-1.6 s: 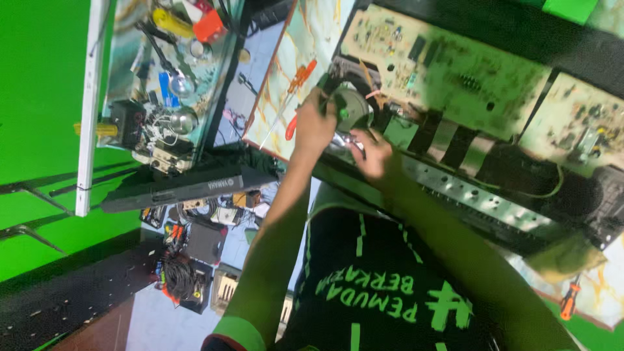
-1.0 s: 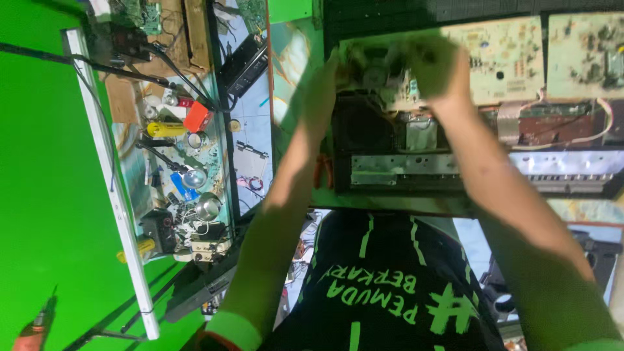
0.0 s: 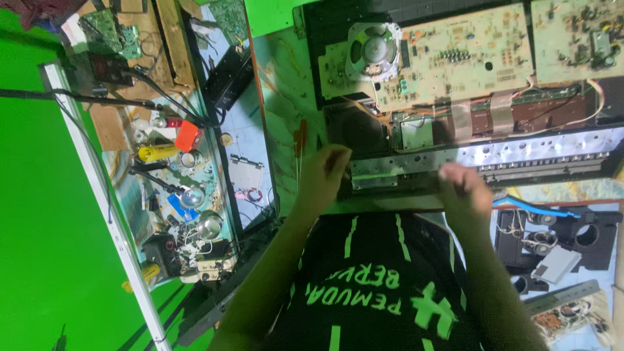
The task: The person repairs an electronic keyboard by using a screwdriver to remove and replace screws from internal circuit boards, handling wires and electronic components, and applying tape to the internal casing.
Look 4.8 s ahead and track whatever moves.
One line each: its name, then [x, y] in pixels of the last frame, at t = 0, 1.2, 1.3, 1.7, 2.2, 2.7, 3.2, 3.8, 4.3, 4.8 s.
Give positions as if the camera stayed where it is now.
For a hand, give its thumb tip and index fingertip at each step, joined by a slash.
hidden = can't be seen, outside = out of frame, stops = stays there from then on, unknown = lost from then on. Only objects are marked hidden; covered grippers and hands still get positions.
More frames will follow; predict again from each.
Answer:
long screwdriver with orange and black handle: outside outside outside outside outside outside outside outside outside [598, 193]
left hand: [348, 156]/[350, 154] [539, 175]/[521, 136] [542, 161]/[527, 126] [573, 206]/[570, 188] [574, 259]/[584, 199] [608, 224]/[601, 220] outside outside outside [542, 277]/[542, 267]
right hand: [443, 174]/[442, 176] [514, 157]/[470, 147] [535, 182]/[508, 150] [571, 197]/[561, 186] outside outside outside outside outside [620, 219]/[600, 214]

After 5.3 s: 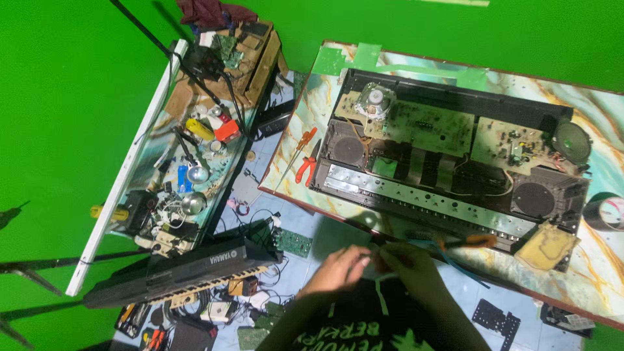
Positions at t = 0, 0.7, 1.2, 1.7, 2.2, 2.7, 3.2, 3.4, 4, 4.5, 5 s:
long screwdriver with orange and black handle: [445, 243] [446, 201] [390, 222] [401, 180] [413, 133] [426, 80] [414, 77] [412, 70] [393, 87] [412, 112] [399, 58]
left hand: [364, 261]/[365, 252] [365, 195]/[365, 181] [356, 191]/[365, 178] [360, 188]/[366, 182] [348, 153]/[351, 154] [379, 82]/[382, 50] [401, 79]/[412, 34] [402, 75]/[400, 66] [389, 82]/[379, 104] [404, 106]/[414, 112] [406, 96]/[411, 55]
right hand: [385, 253]/[378, 255] [386, 198]/[383, 194] [369, 191]/[371, 183] [358, 179]/[361, 175] [374, 179]/[370, 163] [411, 120]/[409, 115] [448, 111]/[446, 96] [449, 91]/[446, 75] [472, 89]/[459, 79] [449, 101]/[449, 98] [397, 116]/[402, 98]

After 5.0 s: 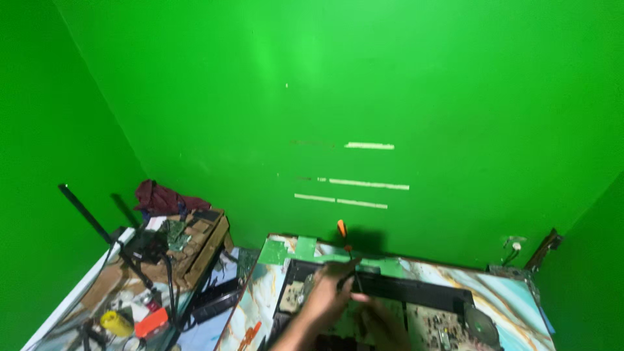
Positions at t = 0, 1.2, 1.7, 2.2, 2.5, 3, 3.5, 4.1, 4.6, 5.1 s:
long screwdriver with orange and black handle: [347, 247] outside outside outside outside outside outside [331, 340] [323, 332] [333, 343]
left hand: [359, 290]/[356, 254] [349, 328]/[349, 346] outside outside outside outside outside/[332, 333] outside/[339, 338] [325, 349]/[326, 337] outside/[338, 342]
right hand: [353, 298]/[355, 280] [352, 335]/[352, 325] outside outside outside outside outside [327, 334]/[338, 330] [325, 339]/[325, 326] [324, 340]/[332, 328]

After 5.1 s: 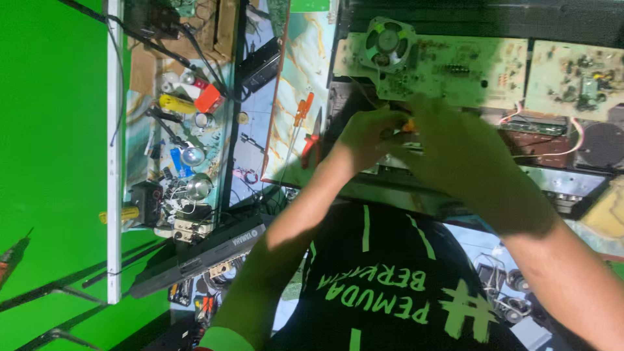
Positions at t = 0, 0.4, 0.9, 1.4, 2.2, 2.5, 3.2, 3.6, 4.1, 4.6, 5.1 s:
long screwdriver with orange and black handle: [407, 127] [407, 118] [394, 123] [400, 119] [390, 124] [403, 119] [401, 123] [402, 125] [480, 149] [496, 166] [498, 170]
left hand: [407, 134]/[410, 116] [405, 128]/[405, 109] [402, 128]/[407, 113] [397, 134]/[405, 111] [397, 135]/[400, 108] [395, 134]/[401, 110] [399, 136]/[403, 116] [389, 138]/[399, 120] [406, 153]/[407, 129] [383, 159]/[378, 138] [372, 163]/[374, 144]
right hand: [396, 135]/[406, 113] [400, 121]/[403, 95] [393, 126]/[399, 102] [388, 131]/[410, 101] [390, 125]/[386, 94] [391, 130]/[401, 109] [397, 140]/[399, 109] [398, 138]/[410, 97] [465, 147]/[485, 121] [523, 162]/[527, 154] [526, 171]/[528, 169]

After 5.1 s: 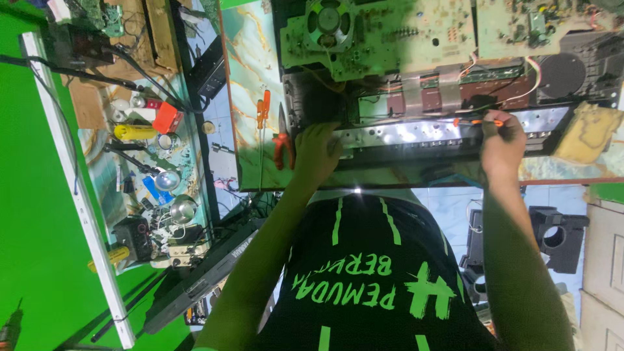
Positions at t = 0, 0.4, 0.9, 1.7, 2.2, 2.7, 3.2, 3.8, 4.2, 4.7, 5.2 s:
long screwdriver with orange and black handle: [460, 122] [456, 131] [449, 132] [449, 142] [447, 140] [445, 140] [425, 151] [391, 176] [395, 175] [392, 177] [383, 170]
left hand: [340, 144]/[337, 124] [332, 146]/[329, 134] [341, 128]/[342, 117] [355, 125]/[352, 112] [353, 124]/[350, 108] [352, 123]/[349, 110] [356, 141]/[362, 129] [342, 144]/[333, 114] stops
right hand: [486, 117]/[487, 114] [488, 128]/[486, 128] [480, 135]/[477, 135] [479, 141]/[477, 141] [476, 139]/[474, 140] [475, 138]/[472, 139] [445, 160]/[448, 154] [383, 157]/[382, 152] [391, 153]/[383, 150] [379, 162]/[376, 149] [369, 159]/[368, 143]

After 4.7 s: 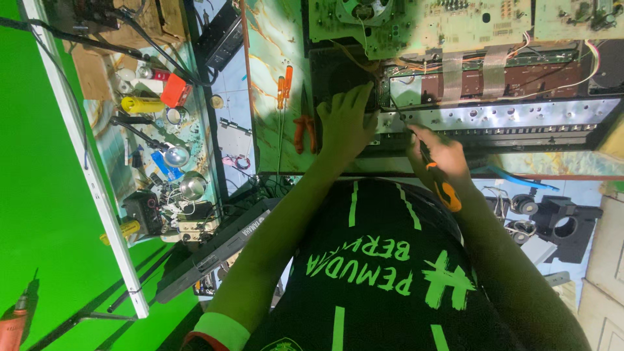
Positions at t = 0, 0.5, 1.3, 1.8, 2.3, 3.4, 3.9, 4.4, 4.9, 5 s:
long screwdriver with orange and black handle: [428, 159] [420, 150] [419, 151] [422, 154] [423, 155] [439, 173] [477, 173] [462, 144] [372, 136] [384, 125]
left hand: [376, 117]/[369, 83] [376, 117]/[371, 86] [376, 119]/[371, 86] [376, 118]/[371, 87] [375, 117]/[371, 87] [367, 111]/[373, 123] [366, 117]/[367, 132] [360, 126]/[360, 141] [364, 134]/[375, 134] [369, 130]/[376, 138]
right hand: [415, 142]/[412, 127] [407, 137]/[405, 120] [408, 139]/[405, 119] [406, 139]/[404, 121] [409, 149]/[405, 126] [422, 148]/[421, 133] [439, 153]/[436, 146] [438, 135]/[436, 151] [382, 143]/[376, 126] [381, 139]/[377, 132]

